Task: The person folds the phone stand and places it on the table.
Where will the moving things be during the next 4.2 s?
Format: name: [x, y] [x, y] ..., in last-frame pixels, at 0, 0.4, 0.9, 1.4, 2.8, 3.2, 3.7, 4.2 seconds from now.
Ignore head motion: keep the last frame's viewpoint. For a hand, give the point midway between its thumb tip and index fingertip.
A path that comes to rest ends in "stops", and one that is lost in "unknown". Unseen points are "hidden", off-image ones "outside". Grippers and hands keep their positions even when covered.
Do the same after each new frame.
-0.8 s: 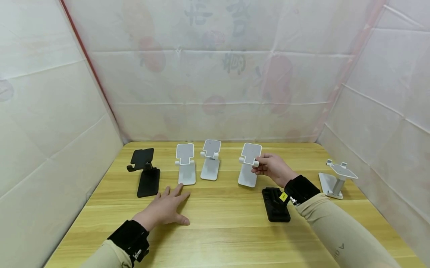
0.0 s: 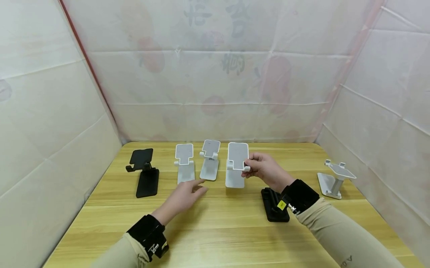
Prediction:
white folding phone stand: [236, 165] [229, 168] [223, 169] [221, 170] [223, 175] stops
left hand: [203, 187] [210, 183] [215, 187] [209, 186] stops
right hand: [243, 164] [236, 168] [231, 171] [230, 175] [236, 182] stops

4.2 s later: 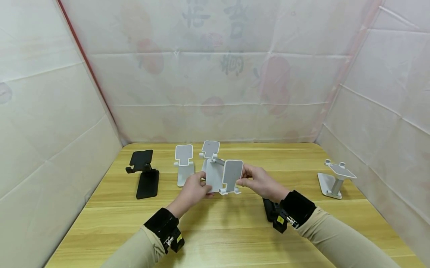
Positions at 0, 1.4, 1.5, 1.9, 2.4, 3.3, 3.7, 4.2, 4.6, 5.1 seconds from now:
left hand: [208, 187] [213, 190] [213, 190] [214, 191] [215, 193] [218, 195] [218, 196] [217, 195] [214, 192] [212, 192]
right hand: [235, 184] [232, 177] [232, 178] [234, 179] [236, 179] [240, 178] [241, 176] [238, 176] [235, 175] [235, 175]

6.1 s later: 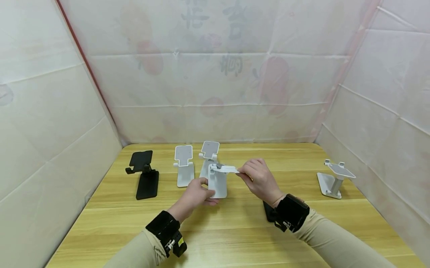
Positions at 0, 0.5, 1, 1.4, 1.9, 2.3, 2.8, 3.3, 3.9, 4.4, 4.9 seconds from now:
left hand: [211, 192] [212, 193] [214, 190] [216, 189] [218, 187] [216, 178] [217, 181] [217, 180] [218, 181] stops
right hand: [234, 175] [234, 177] [234, 181] [234, 182] [235, 183] [234, 184] [229, 191] [230, 183] [231, 185] [230, 187] [231, 189]

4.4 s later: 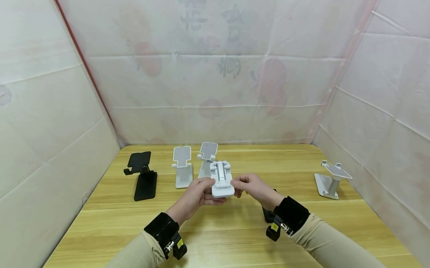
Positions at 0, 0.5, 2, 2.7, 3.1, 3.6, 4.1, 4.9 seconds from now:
white folding phone stand: [222, 179] [223, 180] [225, 185] [225, 198] [226, 202] [227, 205] stops
left hand: [216, 184] [217, 185] [219, 191] [215, 206] [217, 211] [218, 214] [216, 218] [204, 197]
right hand: [229, 188] [230, 189] [231, 192] [235, 200] [241, 190] [241, 184] [232, 176] [213, 160]

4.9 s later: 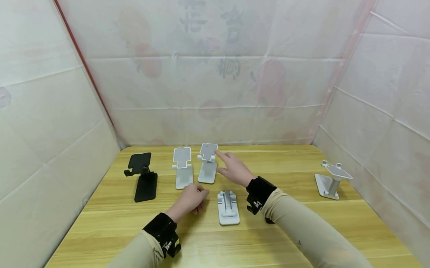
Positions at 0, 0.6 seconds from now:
left hand: [204, 198] [198, 190]

